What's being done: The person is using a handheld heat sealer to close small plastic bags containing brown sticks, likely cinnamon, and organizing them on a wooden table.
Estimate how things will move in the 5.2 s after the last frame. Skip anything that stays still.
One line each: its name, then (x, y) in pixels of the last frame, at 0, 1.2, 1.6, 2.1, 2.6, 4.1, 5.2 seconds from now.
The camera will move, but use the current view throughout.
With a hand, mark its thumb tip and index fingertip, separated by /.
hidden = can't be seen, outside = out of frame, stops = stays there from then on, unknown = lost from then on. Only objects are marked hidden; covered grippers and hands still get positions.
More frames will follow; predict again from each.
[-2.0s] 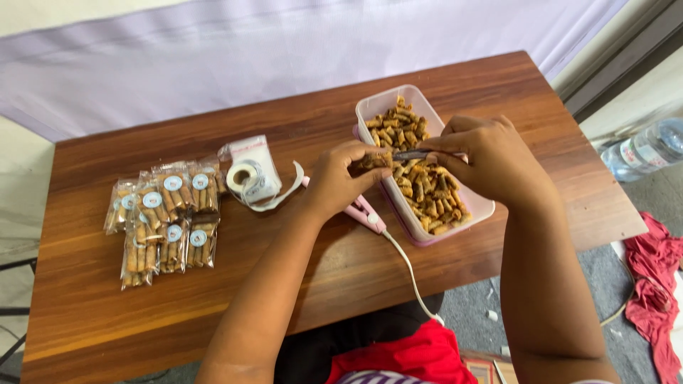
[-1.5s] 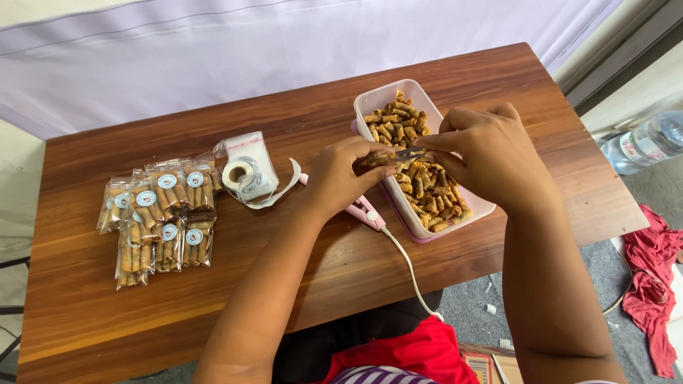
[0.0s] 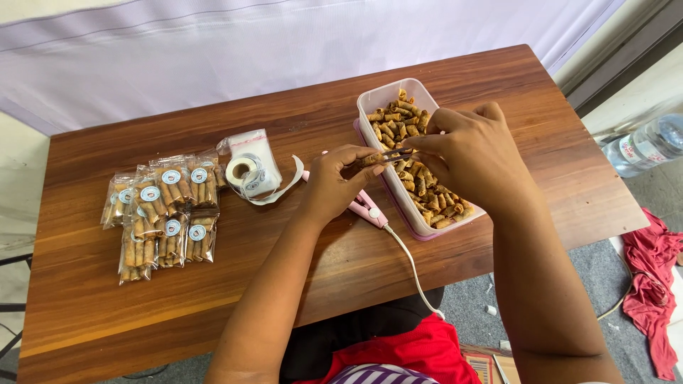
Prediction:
small clear bag of brown snack rolls: (367, 161) (353, 164) (332, 176) (295, 189) (290, 191) (292, 198) (272, 198)
metal tongs: (407, 155) (442, 141) (433, 171) (451, 188) stops
pink handheld heat sealer: (357, 204) (357, 204) (357, 204) (357, 204) (357, 204) (357, 204) (335, 188)
left hand: (384, 167)/(382, 153) (361, 168)/(364, 158) (334, 172)/(333, 160) (296, 182)/(293, 170) (283, 182)/(282, 173) (283, 182)/(279, 177) (262, 182)/(260, 182)
right hand: (420, 157)/(416, 152) (445, 151)/(442, 127) (427, 173)/(440, 163) (299, 177)/(293, 169) (297, 174)/(290, 176) (302, 175)/(297, 179) (345, 207)/(358, 183)

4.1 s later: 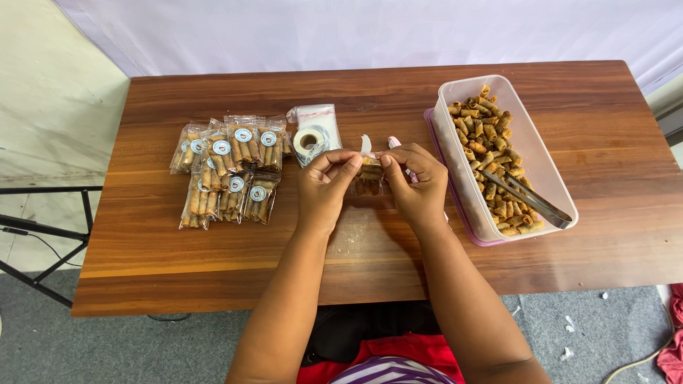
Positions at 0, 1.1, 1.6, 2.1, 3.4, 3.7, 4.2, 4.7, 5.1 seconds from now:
small clear bag of brown snack rolls: (367, 176) (349, 172) (336, 178) (334, 175) (318, 158) (336, 156) (338, 160) (334, 168) (338, 169)
pink handheld heat sealer: (403, 165) (403, 176) (388, 163) (387, 164) (363, 137) (376, 133) (356, 149) stops
left hand: (361, 159)/(356, 153) (343, 154)/(340, 154) (335, 152)/(332, 151) (332, 153)/(328, 150) (325, 149)/(317, 132) (346, 154)/(342, 136) (345, 164)/(339, 148) stops
right hand: (385, 154)/(379, 157) (408, 197)/(425, 174) (387, 185)/(395, 148) (393, 185)/(402, 161) (368, 157)/(372, 135) (382, 149)/(384, 140) (357, 169)/(365, 136) (361, 165)/(365, 140) (361, 161)/(365, 142)

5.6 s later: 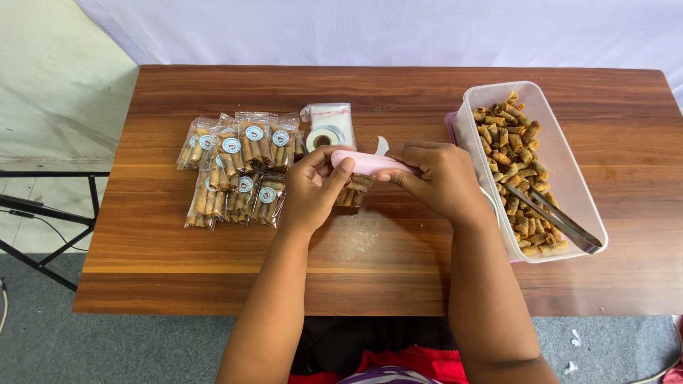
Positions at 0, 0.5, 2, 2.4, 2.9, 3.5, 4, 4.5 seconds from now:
left hand: (350, 161)/(350, 149) (352, 157)/(349, 171) (369, 171)/(367, 181) (339, 154)/(350, 162) (342, 155)/(340, 175) (351, 154)/(350, 174) (346, 159)/(347, 179) (347, 159)/(346, 178)
right hand: (384, 174)/(388, 161) (385, 159)/(397, 174) (385, 146)/(394, 170) (384, 149)/(394, 172) (381, 159)/(392, 174) (382, 163)/(391, 175) stops

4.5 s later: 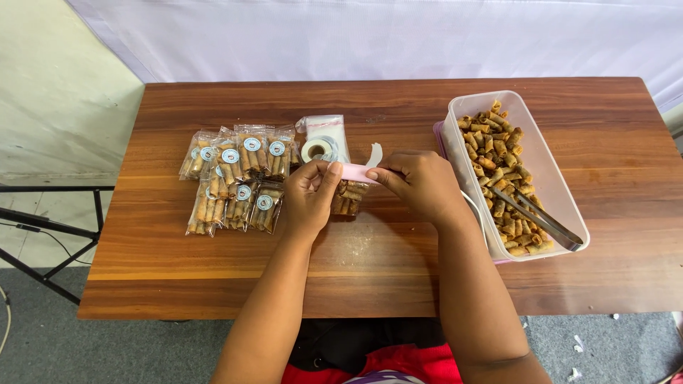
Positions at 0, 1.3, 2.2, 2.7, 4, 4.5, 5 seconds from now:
small clear bag of brown snack rolls: (348, 197) (345, 196) (344, 196) (347, 187) (347, 163) (349, 180) (354, 183)
pink handheld heat sealer: (366, 174) (367, 174) (366, 174) (371, 164) (391, 139) (377, 152) (372, 156)
left hand: (337, 164)/(337, 183) (333, 164)/(336, 178) (333, 164)/(336, 176) (335, 164)/(338, 165) (348, 177)/(352, 158) (341, 172)/(358, 168) (348, 175)/(363, 173)
right hand: (374, 172)/(380, 176) (367, 178)/(368, 172) (365, 179)/(368, 172) (372, 166)/(376, 162) (400, 137)/(387, 138) (382, 152)/(375, 149) (377, 157)/(377, 149)

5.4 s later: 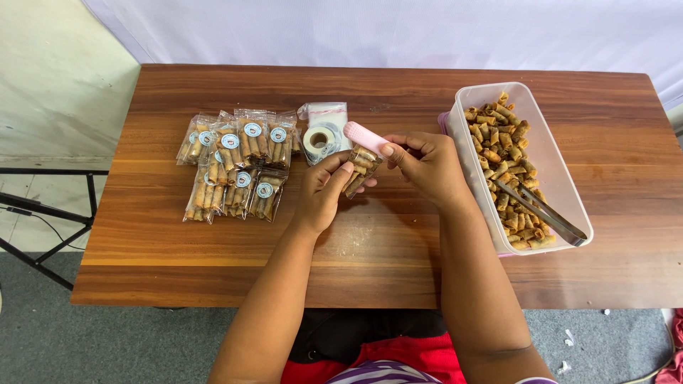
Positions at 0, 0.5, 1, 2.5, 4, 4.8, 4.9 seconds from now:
small clear bag of brown snack rolls: (359, 172) (359, 165) (360, 168) (361, 165) (388, 190) (364, 167) (368, 168)
pink handheld heat sealer: (379, 145) (386, 131) (382, 143) (404, 115) (423, 111) (410, 126) (413, 127)
left hand: (352, 164)/(366, 160) (358, 164)/(366, 156) (362, 166)/(367, 157) (369, 169)/(373, 155) (391, 204)/(386, 172) (373, 173)/(349, 131) (377, 176)/(349, 132)
right hand: (383, 146)/(384, 137) (393, 133)/(385, 123) (384, 144)/(384, 135) (412, 120)/(405, 111) (439, 111)/(443, 93) (383, 148)/(391, 141) (383, 148)/(389, 140)

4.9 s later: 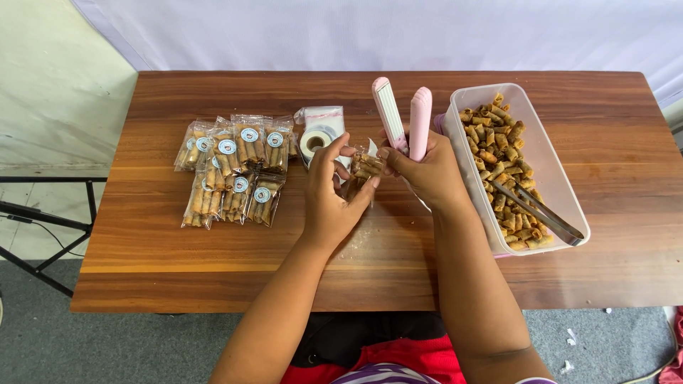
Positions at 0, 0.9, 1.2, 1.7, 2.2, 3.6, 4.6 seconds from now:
small clear bag of brown snack rolls: (364, 172) (363, 174) (359, 172) (356, 182) (355, 179) (346, 189) (355, 162)
pink handheld heat sealer: (408, 130) (413, 129) (391, 147) (374, 157) (376, 158) (366, 167) (398, 127)
left hand: (374, 180)/(345, 137) (375, 177)/(371, 167) (371, 174)/(367, 164) (369, 178)/(365, 171) (368, 178)/(363, 174) (338, 158)/(339, 152) (359, 167)/(354, 161)
right hand: (378, 152)/(385, 143) (383, 147)/(384, 142) (399, 140)/(392, 168) (379, 162)/(372, 159) (375, 166)/(375, 154) (367, 170)/(365, 162) (404, 131)/(394, 131)

